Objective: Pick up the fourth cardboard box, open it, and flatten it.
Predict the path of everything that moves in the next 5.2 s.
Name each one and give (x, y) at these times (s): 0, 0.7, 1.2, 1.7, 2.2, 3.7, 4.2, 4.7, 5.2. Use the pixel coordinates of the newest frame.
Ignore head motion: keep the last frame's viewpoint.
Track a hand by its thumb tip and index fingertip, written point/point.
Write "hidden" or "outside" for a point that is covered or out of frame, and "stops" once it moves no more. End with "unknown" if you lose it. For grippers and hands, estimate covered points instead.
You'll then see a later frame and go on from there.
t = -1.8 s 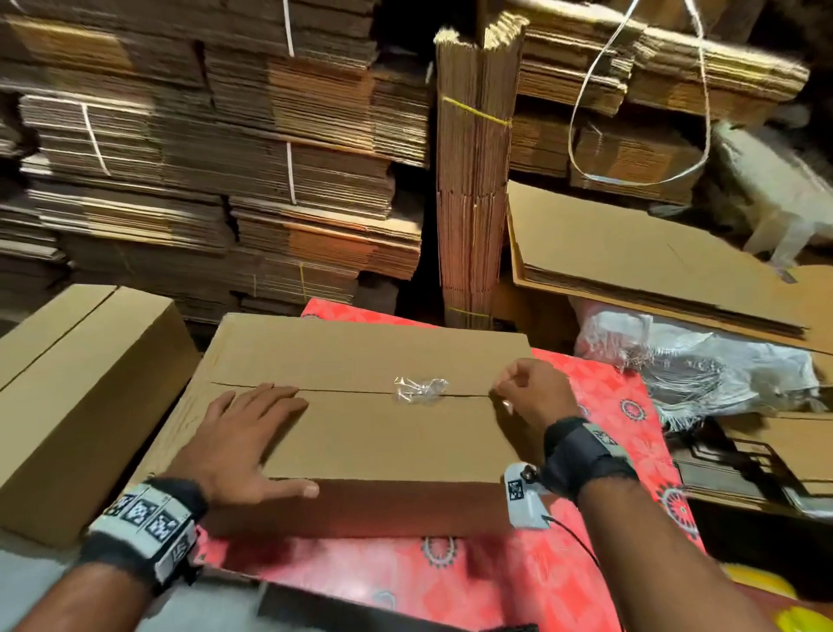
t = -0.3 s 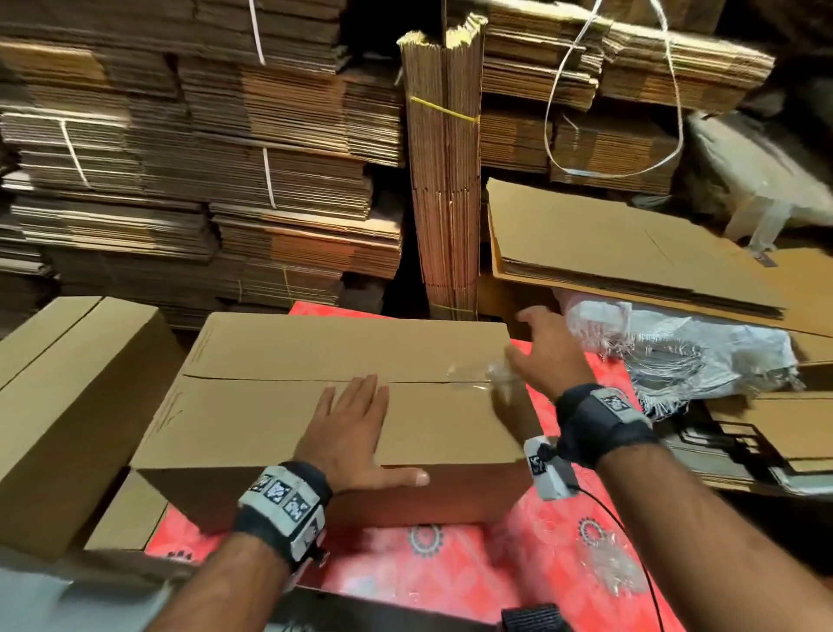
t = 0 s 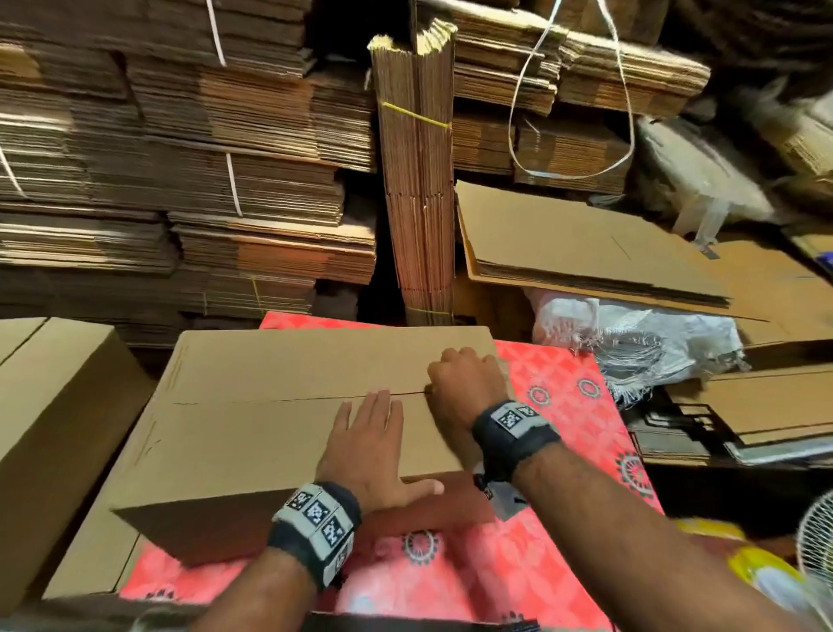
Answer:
brown cardboard box: (310, 430) (335, 401) (352, 406) (366, 400) (388, 394) (376, 400) (371, 400) (351, 403) (320, 419)
crumpled clear tape strip: (479, 385) (487, 389) (541, 403) (588, 415) (606, 542) hidden hidden hidden hidden
left hand: (441, 483)/(396, 395) (455, 467)/(415, 385) (505, 483)/(449, 389) (516, 481)/(463, 390) (531, 469)/(474, 390) (511, 465)/(461, 380) (316, 443)/(318, 348) (288, 440)/(314, 347) (265, 464)/(258, 444)
right hand: (437, 383)/(434, 373) (505, 393)/(495, 383) (473, 388)/(485, 378) (598, 416)/(594, 397) (621, 512)/(633, 510) (528, 392)/(529, 365) (424, 437)/(440, 369) (409, 449)/(426, 367) (378, 484)/(407, 460)

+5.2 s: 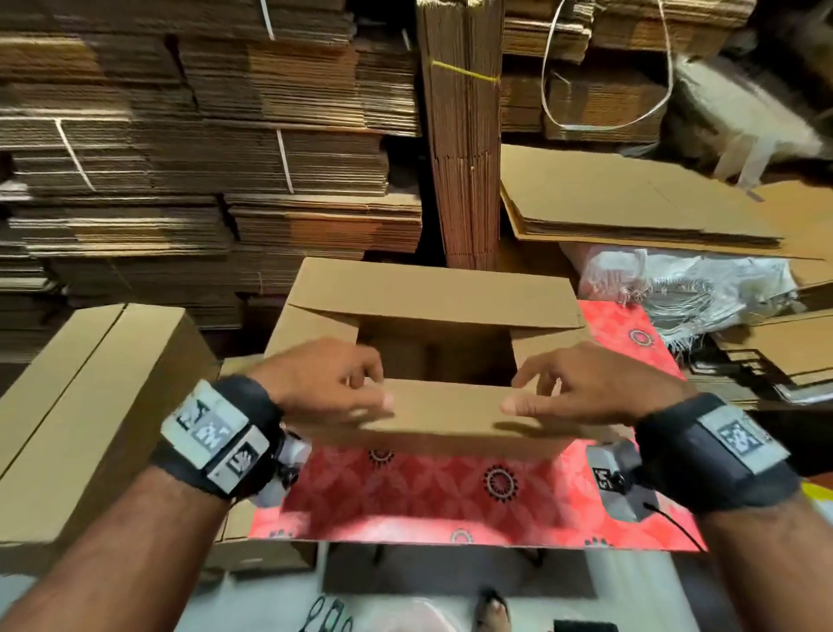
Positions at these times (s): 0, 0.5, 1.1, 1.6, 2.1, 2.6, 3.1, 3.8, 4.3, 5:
brown cardboard box: (436, 358) (424, 358) (429, 344) (433, 327) (436, 334) (460, 328) (460, 337) (498, 347) (466, 338) (462, 339)
left hand: (397, 398)/(378, 386) (384, 426)/(384, 385) (406, 370)/(384, 358) (420, 354)/(398, 348) (431, 357)/(400, 355) (438, 359)/(408, 356) (454, 369)/(430, 364) (422, 340)/(396, 342) (335, 344)/(303, 321) (372, 343)/(343, 332)
right hand: (505, 407)/(515, 392) (468, 335)/(462, 316) (475, 313)/(469, 284) (470, 240)/(476, 230) (504, 311)/(479, 261) (637, 259)/(631, 260) (584, 355)/(618, 358) (487, 318)/(484, 285) (419, 366)/(405, 332) (537, 375)/(551, 344)

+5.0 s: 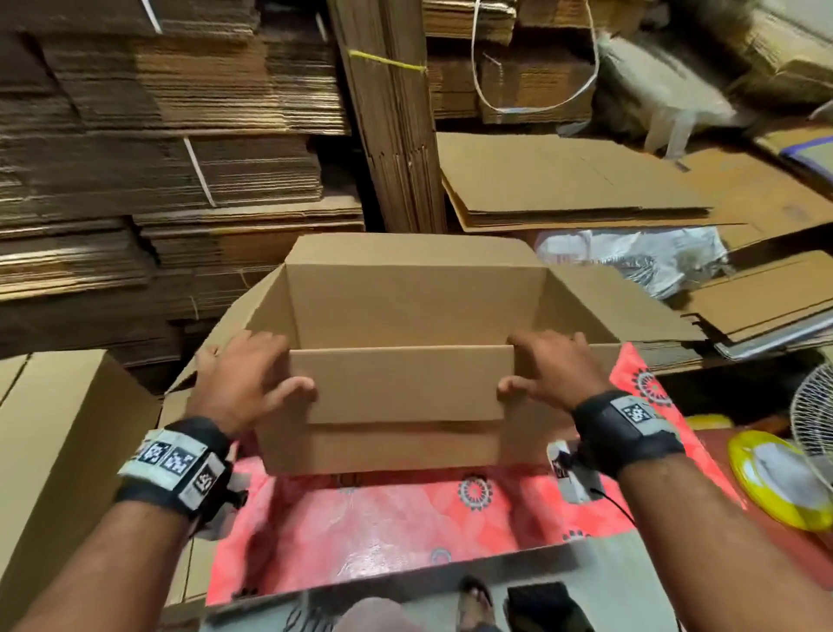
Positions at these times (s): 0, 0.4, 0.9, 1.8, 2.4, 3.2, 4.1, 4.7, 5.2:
brown cardboard box: (416, 358) (424, 367) (419, 336) (421, 328) (421, 334) (438, 337) (440, 331) stops
left hand: (316, 380)/(284, 369) (319, 364)/(308, 316) (320, 348)/(294, 323) (375, 412)/(385, 336) (382, 434)/(385, 338) (419, 334)/(418, 274) (402, 330)/(406, 303) (396, 352)/(375, 307) (366, 344)/(265, 329)
right hand: (499, 385)/(510, 349) (514, 348)/(536, 300) (490, 331)/(507, 300) (453, 405)/(457, 330) (458, 428)/(462, 333) (457, 265)/(470, 243) (612, 361)/(578, 312) (456, 318)/(457, 287) (454, 318)/(457, 289)

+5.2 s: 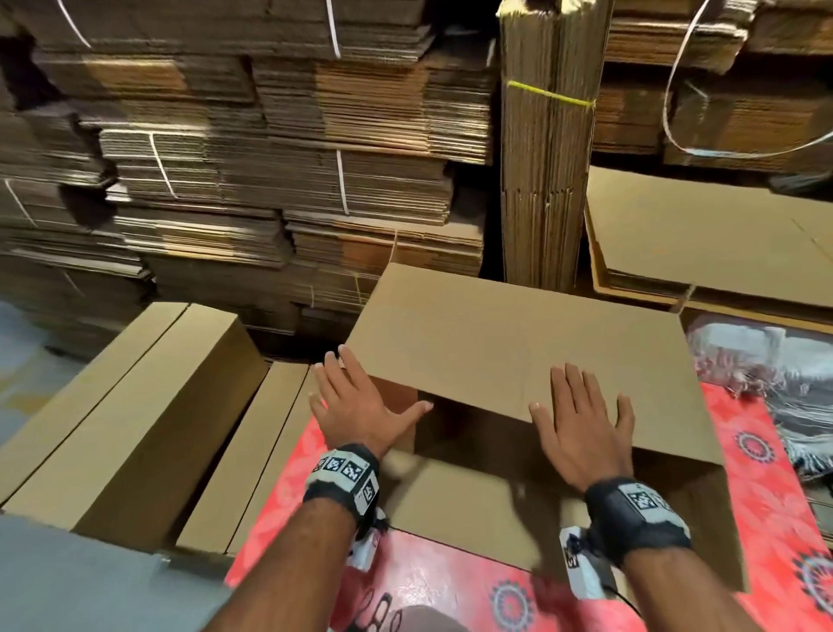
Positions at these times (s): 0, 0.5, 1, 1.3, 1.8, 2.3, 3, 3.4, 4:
brown cardboard box: (527, 410) (516, 407) (434, 415) (425, 420) (420, 420) (423, 417) (433, 420) (430, 415) (460, 419)
left hand: (432, 398)/(341, 350) (327, 438)/(319, 369) (232, 490)/(238, 470) (281, 496)/(252, 459) (387, 455)/(385, 388) (393, 471)/(378, 462) (363, 551)/(377, 495) (378, 515)/(380, 482) (275, 494)/(292, 523)
right hand: (541, 403)/(557, 366) (537, 399)/(556, 364) (418, 442)/(437, 411) (407, 483)/(423, 451) (452, 482)/(463, 465) (435, 454)/(452, 471) (529, 524)/(523, 544) (521, 521)/(516, 521) (535, 485)/(522, 477)

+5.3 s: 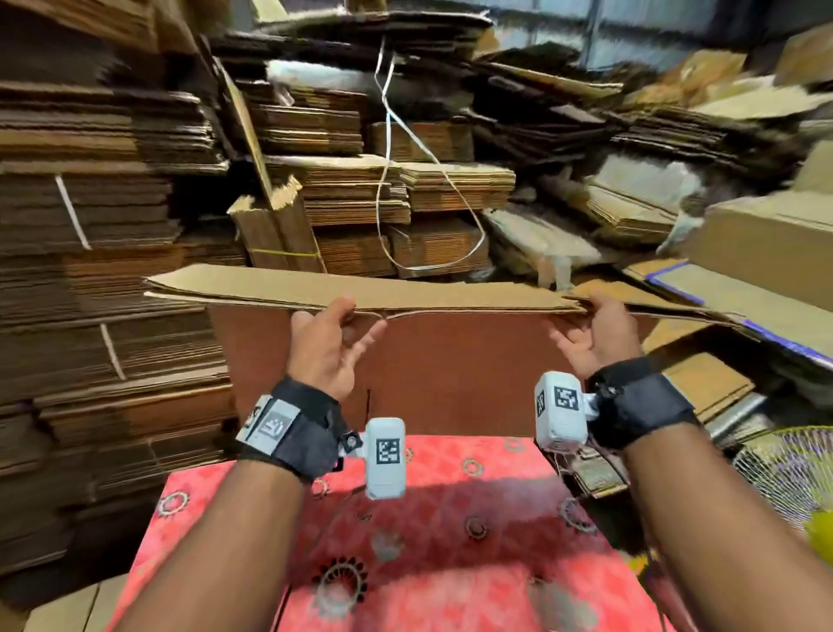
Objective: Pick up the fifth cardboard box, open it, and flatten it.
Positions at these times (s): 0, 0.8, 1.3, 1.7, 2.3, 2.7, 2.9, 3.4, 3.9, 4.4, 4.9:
brown cardboard box: (423, 319) (491, 272) (474, 306) (474, 320) (469, 313) stops
left hand: (355, 304)/(333, 307) (461, 288)/(456, 286) (448, 324)/(449, 337) (469, 370)/(460, 349) (473, 364)/(464, 340) (472, 445)/(453, 425) (435, 497)/(410, 477) outside outside outside outside
right hand: (581, 292)/(574, 289) (577, 285)/(571, 284) (541, 314)/(538, 325) (526, 342)/(518, 333) (522, 343)/(518, 330) (502, 406)/(482, 401) (462, 465)/(445, 465) outside outside outside outside

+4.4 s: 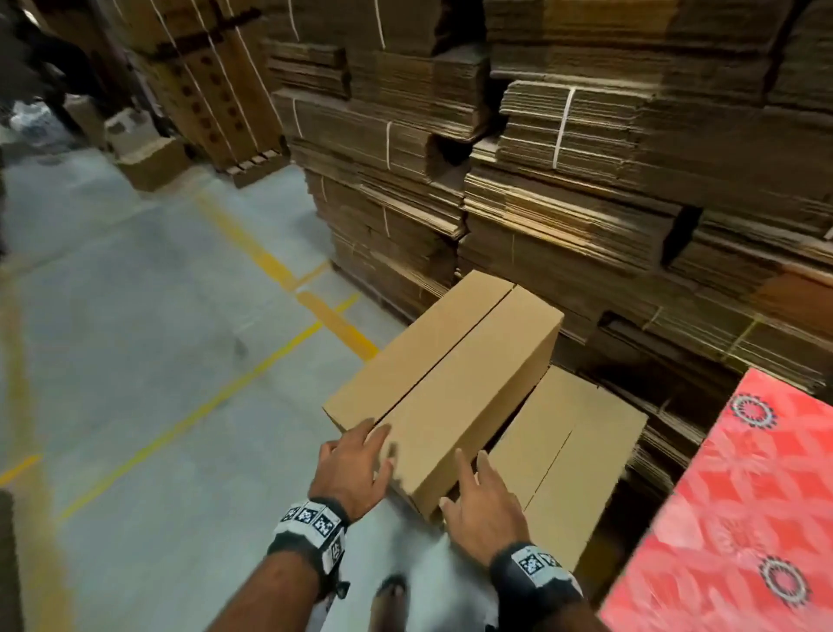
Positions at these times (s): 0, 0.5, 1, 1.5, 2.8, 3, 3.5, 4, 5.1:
brown cardboard box: (449, 384) (449, 378) (454, 381) (613, 357) outside outside outside outside outside
left hand: (391, 466)/(388, 435) (362, 428)/(364, 389) (379, 410)/(365, 383) (472, 490)/(446, 418) outside outside outside outside outside
right hand: (442, 497)/(462, 447) (400, 468)/(441, 459) (434, 450)/(493, 458) (616, 594)/(678, 567) unknown

